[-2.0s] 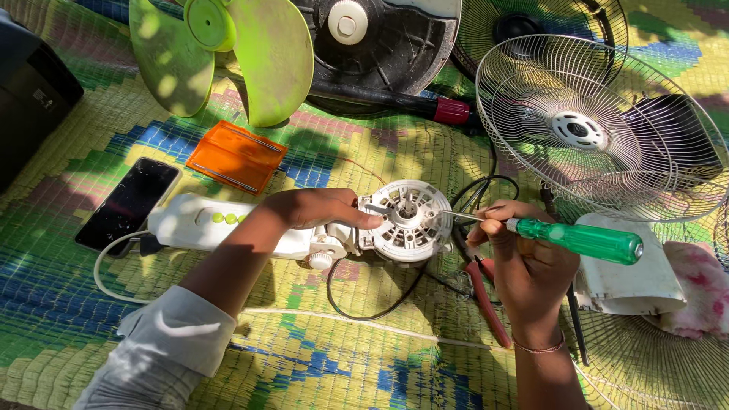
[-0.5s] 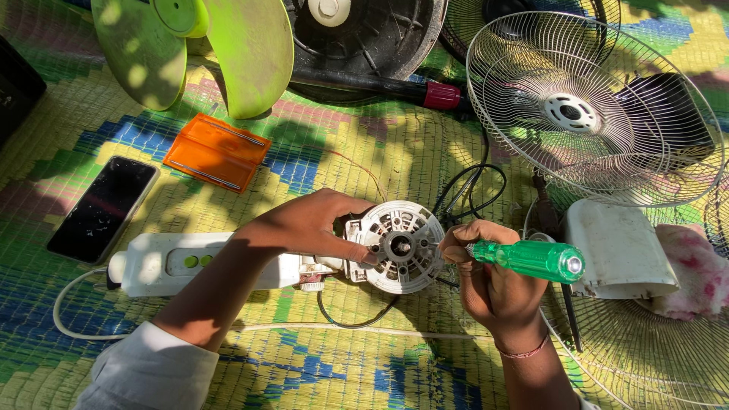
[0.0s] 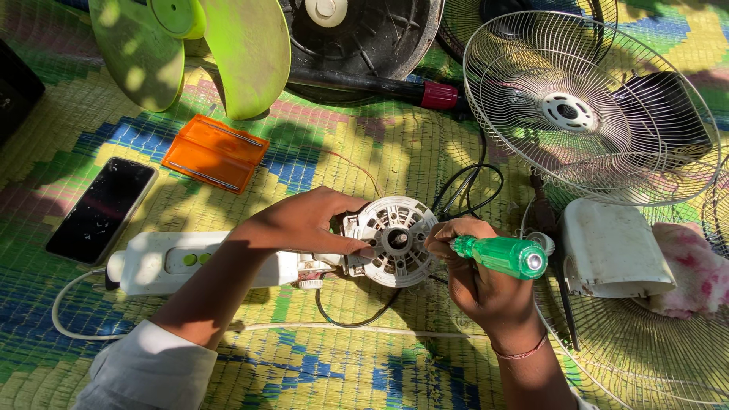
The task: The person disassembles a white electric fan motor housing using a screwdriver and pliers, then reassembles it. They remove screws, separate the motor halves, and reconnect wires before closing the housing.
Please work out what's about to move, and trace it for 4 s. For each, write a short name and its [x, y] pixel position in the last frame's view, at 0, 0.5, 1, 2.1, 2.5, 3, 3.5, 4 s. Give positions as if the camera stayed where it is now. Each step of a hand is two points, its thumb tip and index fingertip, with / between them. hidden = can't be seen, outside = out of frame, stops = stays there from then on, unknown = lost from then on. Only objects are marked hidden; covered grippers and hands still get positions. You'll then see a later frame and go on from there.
green-handled screwdriver: [492, 253] [492, 241] [499, 232] [492, 209] [511, 192] [504, 212] [495, 191] [487, 194]
left hand: [367, 255]/[386, 220] [533, 295]/[552, 229] [492, 257]/[533, 211] [472, 218]/[545, 210] [505, 228]/[533, 170] [471, 216]/[534, 197] [487, 214]/[516, 182] [466, 207]/[504, 185]
right hand: [449, 246]/[445, 231] [452, 247]/[451, 229] [445, 247]/[448, 219] [445, 245]/[447, 244] [422, 227]/[428, 218] [448, 241]/[447, 230] [443, 234]/[439, 224] [448, 240]/[451, 235]

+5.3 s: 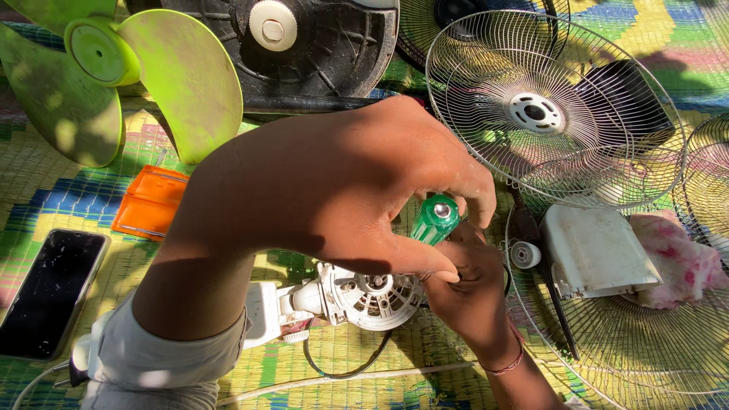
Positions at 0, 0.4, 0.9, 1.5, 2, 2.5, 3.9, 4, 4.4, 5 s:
green-handled screwdriver: [433, 222] [421, 227] [416, 211] [422, 206] [435, 213] [433, 217] [418, 260] [423, 247] [419, 226] [412, 187]
left hand: [436, 277]/[466, 210] [415, 257]/[448, 204] [446, 262]/[424, 186] [434, 243]/[420, 180] [459, 254]/[405, 196] [447, 263]/[424, 189] [404, 275]/[464, 246] [413, 257]/[477, 223] [443, 244]/[474, 211] [453, 216]/[497, 164]
right hand: [417, 262]/[424, 266] [401, 258]/[417, 256] [395, 267]/[410, 251] [393, 263]/[413, 260] [401, 261]/[418, 251] [401, 264]/[419, 254] [406, 277]/[428, 269] [412, 274]/[429, 258] [392, 337]/[400, 230] [379, 335]/[390, 234]

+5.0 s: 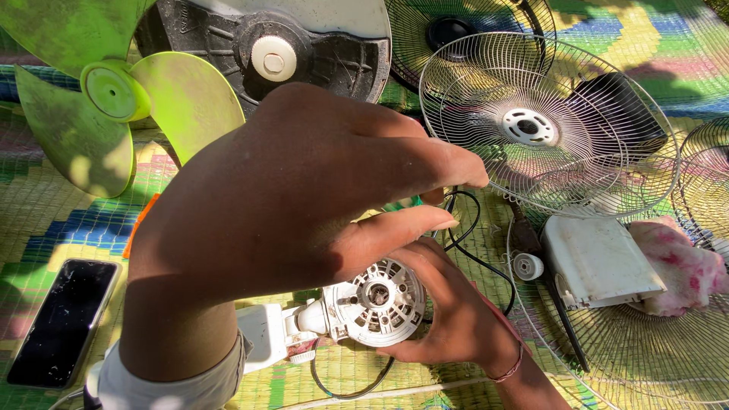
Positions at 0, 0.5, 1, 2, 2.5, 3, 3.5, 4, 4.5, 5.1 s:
green-handled screwdriver: [401, 206] [394, 210] [281, 210] [208, 210] [231, 233] [326, 337] [379, 317] [390, 334] [399, 339] [404, 345]
white fan motor housing with control column: [376, 302] [370, 307] [365, 314] [370, 334] [361, 353] [382, 358] [410, 365] [422, 374] [424, 372] [321, 361]
left hand: [441, 230]/[475, 183] [441, 233]/[482, 177] [433, 243]/[483, 184] [180, 186]/[190, 192] [184, 182]/[203, 195] [384, 340]/[341, 305] [431, 306]/[400, 290] [439, 318]/[410, 303] [447, 323]/[419, 311] [448, 333]/[450, 336]
right hand: [385, 348]/[390, 248] [388, 354]/[385, 262] [392, 357]/[383, 264] [383, 339]/[387, 257] [387, 353]/[385, 256] [390, 344]/[396, 248] [388, 340]/[393, 246] [390, 343]/[393, 246] [391, 341]/[393, 245] [395, 338]/[388, 250]

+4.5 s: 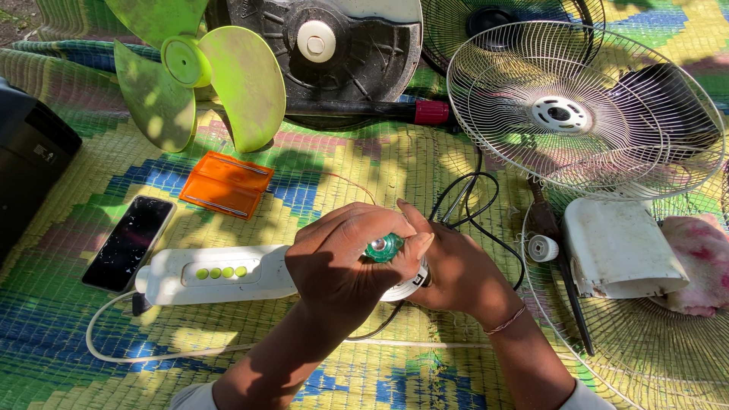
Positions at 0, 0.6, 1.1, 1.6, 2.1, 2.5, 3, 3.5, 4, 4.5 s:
green-handled screwdriver: [384, 248] [387, 251] [430, 222] [425, 218] [408, 192] [504, 323] [493, 183] [458, 201] [435, 222] [402, 200]
white fan motor housing with control column: [406, 285] [319, 267] [330, 260] [397, 270] [407, 260] [390, 230] [358, 245] [365, 243] [390, 266] [399, 255]
left hand: [426, 240]/[402, 226] [422, 242]/[427, 252] [477, 211]/[453, 253] [444, 198]/[435, 224] [397, 144]/[422, 195] [566, 309]/[480, 325] [502, 189]/[514, 184] [488, 195]/[470, 223] [472, 204]/[430, 238] [393, 161]/[408, 176]
right hand: [396, 291]/[405, 204] [400, 289]/[401, 210] [392, 275]/[396, 237] [390, 284]/[393, 237] [383, 287]/[396, 226] [450, 242]/[429, 232] [390, 265]/[390, 214] [395, 269]/[398, 231] [391, 291]/[385, 242] [383, 288]/[384, 215]

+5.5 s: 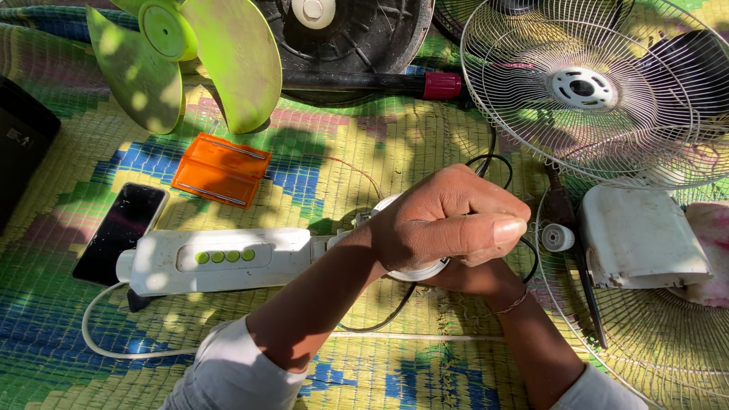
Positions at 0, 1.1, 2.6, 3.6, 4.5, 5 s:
green-handled screwdriver: hidden [487, 188] [516, 208] [246, 242] [278, 255] [278, 262]
white fan motor housing with control column: [393, 233] [406, 263] [406, 258] [391, 250] stops
left hand: [508, 206]/[460, 243] [513, 147]/[478, 214] [534, 231]/[475, 233] [267, 193]/[270, 208] [230, 234]/[243, 232] [240, 242]/[260, 238]
right hand: [414, 276]/[410, 231] [411, 272]/[410, 219] [405, 279]/[399, 232] [394, 288]/[404, 202] stops

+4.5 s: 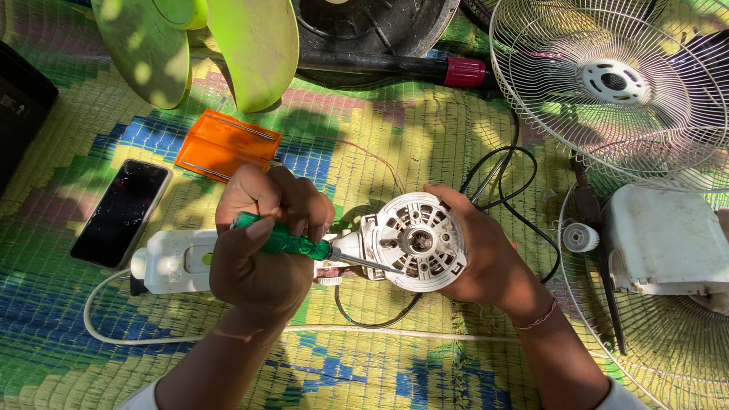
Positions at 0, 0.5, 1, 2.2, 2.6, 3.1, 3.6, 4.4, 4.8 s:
green-handled screwdriver: [305, 247] [307, 255] [323, 241] [299, 279] [304, 289] [305, 254] [297, 229] [303, 238] [305, 231]
white fan motor housing with control column: [415, 243] [418, 241] [418, 242] [418, 241] [419, 240] [418, 239] [415, 246] [417, 308] [417, 308]
left hand: [256, 223]/[267, 220] [269, 233]/[287, 228] [357, 246]/[346, 248] [358, 266]/[337, 281] [366, 275]/[341, 290] [270, 221]/[283, 258] [250, 171]/[266, 213] [245, 191]/[260, 228] [245, 187]/[262, 220]
right hand: [414, 281]/[430, 191] [416, 279]/[433, 190] [412, 282]/[429, 192] [411, 280]/[429, 188] [413, 278]/[430, 188] [413, 278]/[429, 188] [426, 301]/[436, 183] [417, 280]/[420, 269] [464, 227]/[461, 218]

